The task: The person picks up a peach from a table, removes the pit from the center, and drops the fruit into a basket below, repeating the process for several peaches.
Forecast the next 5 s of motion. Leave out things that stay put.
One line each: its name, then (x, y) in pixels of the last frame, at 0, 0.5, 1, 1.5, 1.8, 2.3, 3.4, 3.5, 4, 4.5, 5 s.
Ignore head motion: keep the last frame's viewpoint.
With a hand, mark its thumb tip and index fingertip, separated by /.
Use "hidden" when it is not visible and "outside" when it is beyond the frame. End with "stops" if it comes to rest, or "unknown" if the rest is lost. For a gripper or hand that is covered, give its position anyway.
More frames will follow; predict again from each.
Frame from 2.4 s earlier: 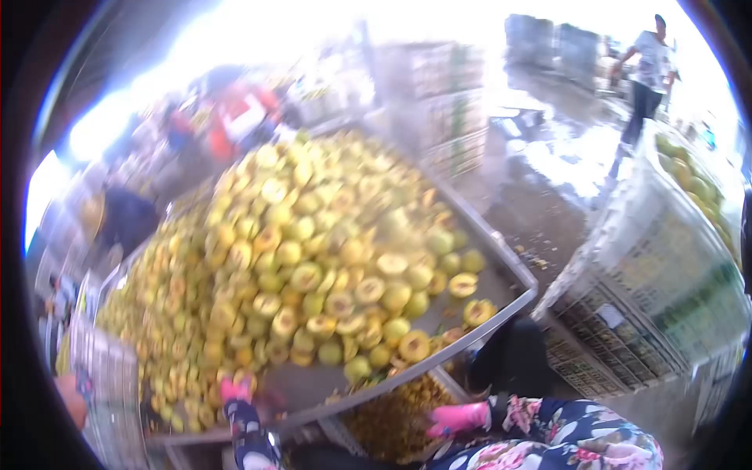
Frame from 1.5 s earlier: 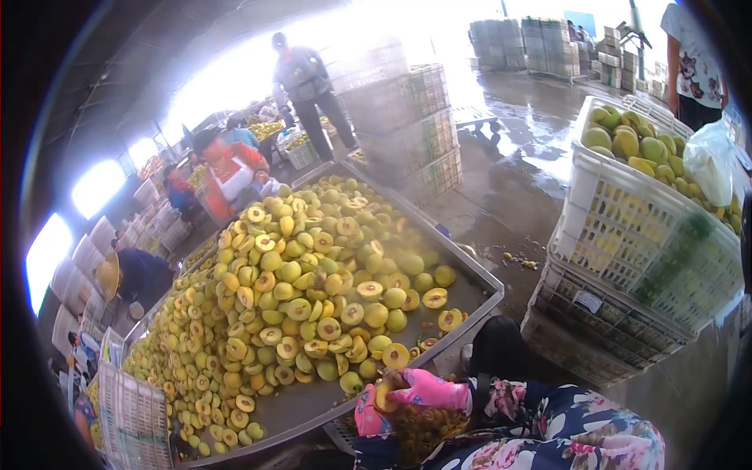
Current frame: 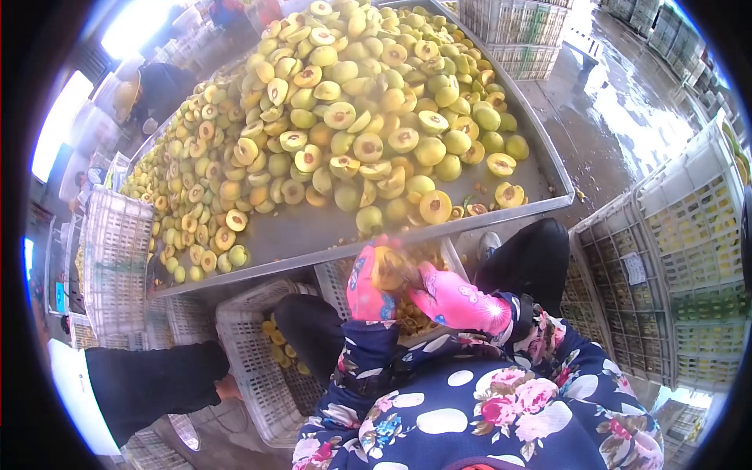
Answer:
pitting knife: (405, 271) (411, 285) (413, 295) (414, 302) (426, 293) (444, 292) (462, 277) (462, 274) (459, 256) (436, 242) (419, 271)
yellow peach half: (385, 269) (399, 274) (410, 280) (412, 292) (402, 278) (247, 321) hidden hidden hidden hidden hidden
yellow peach half: (308, 159) (308, 159) (308, 159) (308, 159) (308, 159) (308, 159) (308, 159) (312, 157) (326, 175) (398, 253) (398, 261)
left hand: (360, 251)/(381, 239) (387, 259)/(389, 255) (403, 265)/(404, 262) (407, 275)/(416, 273) (393, 261)/(400, 257) (250, 300)/(259, 292) (302, 170)/(294, 168) (309, 158)/(294, 159) (324, 180)/(308, 165) (376, 233)/(398, 230) (378, 242)/(399, 235)
right hand: (413, 294)/(423, 284) (420, 307)/(424, 292) (418, 312)/(424, 318) (423, 323)/(433, 328) (440, 318)/(444, 330) (445, 306)/(455, 314) (461, 293)/(463, 294) (459, 292)/(462, 291) (453, 274)/(455, 279) (435, 253)/(432, 252) (426, 294)/(431, 282)

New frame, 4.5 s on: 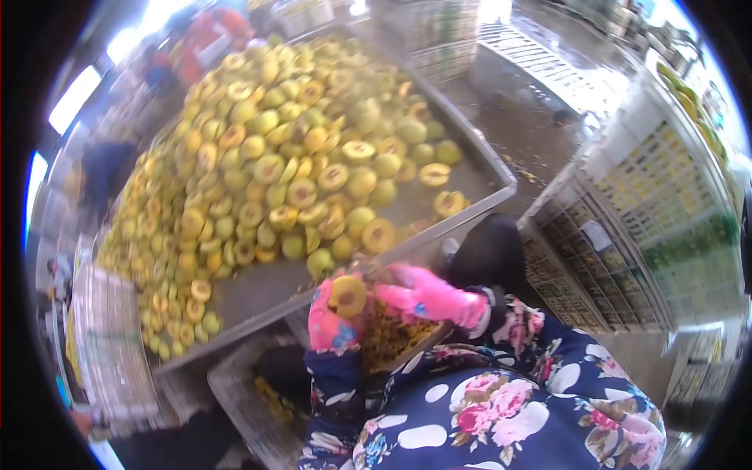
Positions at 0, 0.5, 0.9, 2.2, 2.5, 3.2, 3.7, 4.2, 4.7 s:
pitting knife: (378, 277) (369, 309) (374, 310) (354, 332) (394, 327) (394, 311) (374, 243) (372, 261) (366, 292)
yellow peach half: (347, 296) (349, 304) (358, 303) (327, 310) hidden hidden hidden hidden hidden
yellow peach half: hidden hidden hidden hidden hidden (198, 217) (316, 256) (348, 274) (340, 290)
left hand: (321, 282)/(342, 272) (325, 291)/(344, 278) (335, 289)/(349, 280) (300, 291)/(314, 286) (221, 345)/(209, 342) (206, 214)/(187, 210) (329, 260)/(309, 227) (320, 263)/(340, 243) (311, 279)/(323, 260)
right hand: (379, 289)/(379, 286) (381, 330)/(385, 315) (384, 331)/(391, 317) (378, 348)/(388, 357) (398, 340)/(404, 329) (396, 325)/(411, 321) (364, 264)/(363, 255) (368, 273)/(357, 270) (379, 314)/(380, 295)

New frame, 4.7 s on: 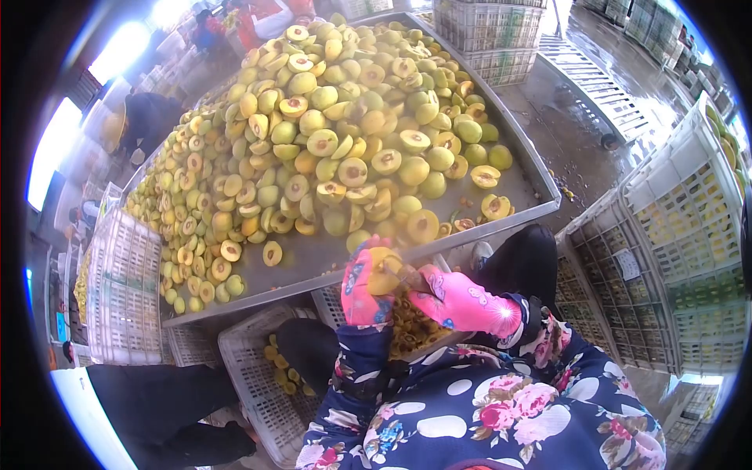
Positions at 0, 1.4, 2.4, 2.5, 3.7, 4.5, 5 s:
pitting knife: (409, 276) (402, 308) hidden hidden (392, 320) stops
yellow peach half: (382, 270) (380, 297) (376, 306) (376, 306) (384, 307) (387, 306) (390, 305)
left hand: (356, 255)/(370, 238) (387, 289)/(380, 285) (382, 295)/(379, 294) (382, 296)/(379, 294) (390, 304)/(389, 294) (372, 295)/(375, 288) (375, 296)/(381, 289)
right hand: (418, 299)/(421, 281) (411, 326)/(417, 315) (402, 336)/(405, 333) (400, 338)/(405, 337) (404, 339)/(415, 342) (397, 329)/(407, 334) (398, 333)/(409, 338)

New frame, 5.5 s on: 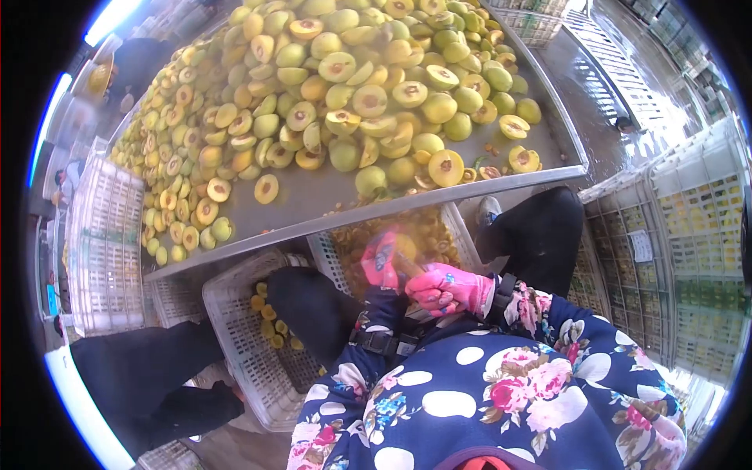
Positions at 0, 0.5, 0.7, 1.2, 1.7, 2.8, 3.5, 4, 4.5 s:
pitting knife: (409, 267) (405, 269) (404, 270) (397, 268) (424, 253) (431, 263) (418, 245) (393, 237) (395, 244)
yellow peach half: (403, 249) (402, 248) (401, 249) (396, 246) (361, 251) (227, 304) hidden hidden hidden
yellow peach half: (267, 188) (267, 188) (267, 188) (267, 188) (267, 188) (267, 188) (296, 197) (360, 227) (377, 232)
left hand: (385, 238)/(392, 230) (386, 234)/(393, 225) (382, 233)/(389, 225) (370, 235)/(383, 221) (328, 243)/(350, 228) (207, 277)/(209, 273) (275, 180)/(298, 171) (329, 207)/(359, 196) (354, 214)/(376, 206)
right hand: (413, 287)/(432, 292) (409, 292)/(423, 298) (405, 289)/(424, 297) (400, 293)/(411, 300) (417, 270)/(425, 277) (431, 280)/(440, 284) (418, 267)/(424, 267) (399, 261)/(403, 245) (406, 266)/(403, 242)

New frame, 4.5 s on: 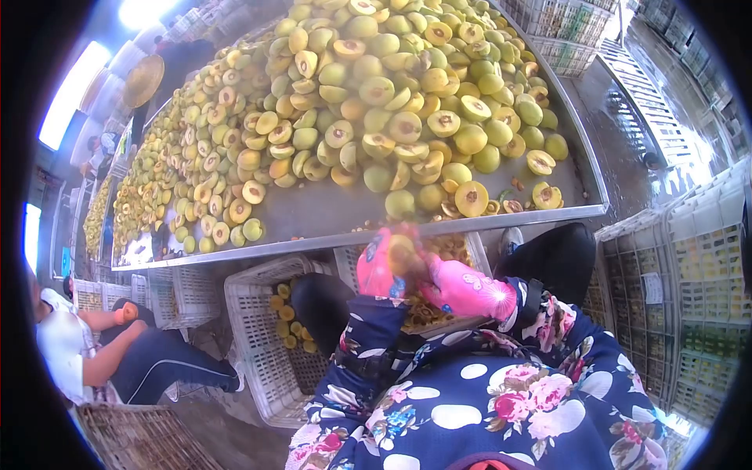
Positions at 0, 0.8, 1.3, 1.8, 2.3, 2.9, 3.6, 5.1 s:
pitting knife: (417, 266) (415, 277) (412, 272) (414, 276) (414, 279) (417, 279) (414, 282) (419, 268)
yellow peach half: (344, 174) (344, 174) (344, 174) (344, 174) (344, 174) (344, 174) (344, 174) (383, 253)
left hand: (382, 234)/(404, 229) (374, 242)/(392, 233) (374, 249)/(391, 235) (373, 243)/(392, 234) (379, 252)/(390, 243) (383, 252)/(401, 241) (382, 248)/(404, 243) (383, 250)/(384, 225)
right hand: (425, 287)/(424, 264) (422, 290)/(418, 263) (421, 288)/(425, 274) (419, 295)/(425, 280) (421, 299)/(416, 284) (423, 298)/(419, 284) (416, 301)/(426, 315) (422, 291)/(423, 286)

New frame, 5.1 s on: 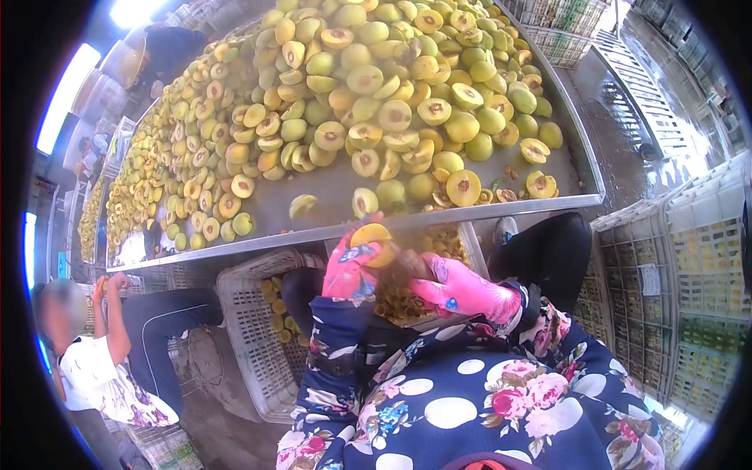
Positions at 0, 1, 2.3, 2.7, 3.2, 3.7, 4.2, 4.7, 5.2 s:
pitting knife: (409, 261) (418, 283) (413, 291) (421, 290) (401, 257) (415, 264) (418, 271) (411, 281) (400, 282)
yellow peach half: (372, 246) (398, 271) (302, 274) hidden hidden hidden hidden hidden hidden
yellow peach half: (303, 207) (303, 207) (303, 207) (303, 207) (309, 208) (383, 250) (393, 257) (398, 261) (391, 265)
left hand: (371, 244)/(372, 217) (374, 249)/(388, 237) (273, 267)/(288, 254) (264, 204)/(251, 197) (303, 193)/(310, 184) (353, 235)/(376, 219) (361, 239)/(384, 226) (380, 241)/(389, 236) (374, 248)/(383, 244)
right hand: (413, 286)/(414, 279) (420, 301)/(428, 287) (419, 313)/(426, 319) (424, 305)/(432, 305) (401, 283)/(406, 277) (414, 292)/(422, 280) (419, 295)/(429, 282) (414, 302)/(417, 274) (407, 304)/(410, 301)

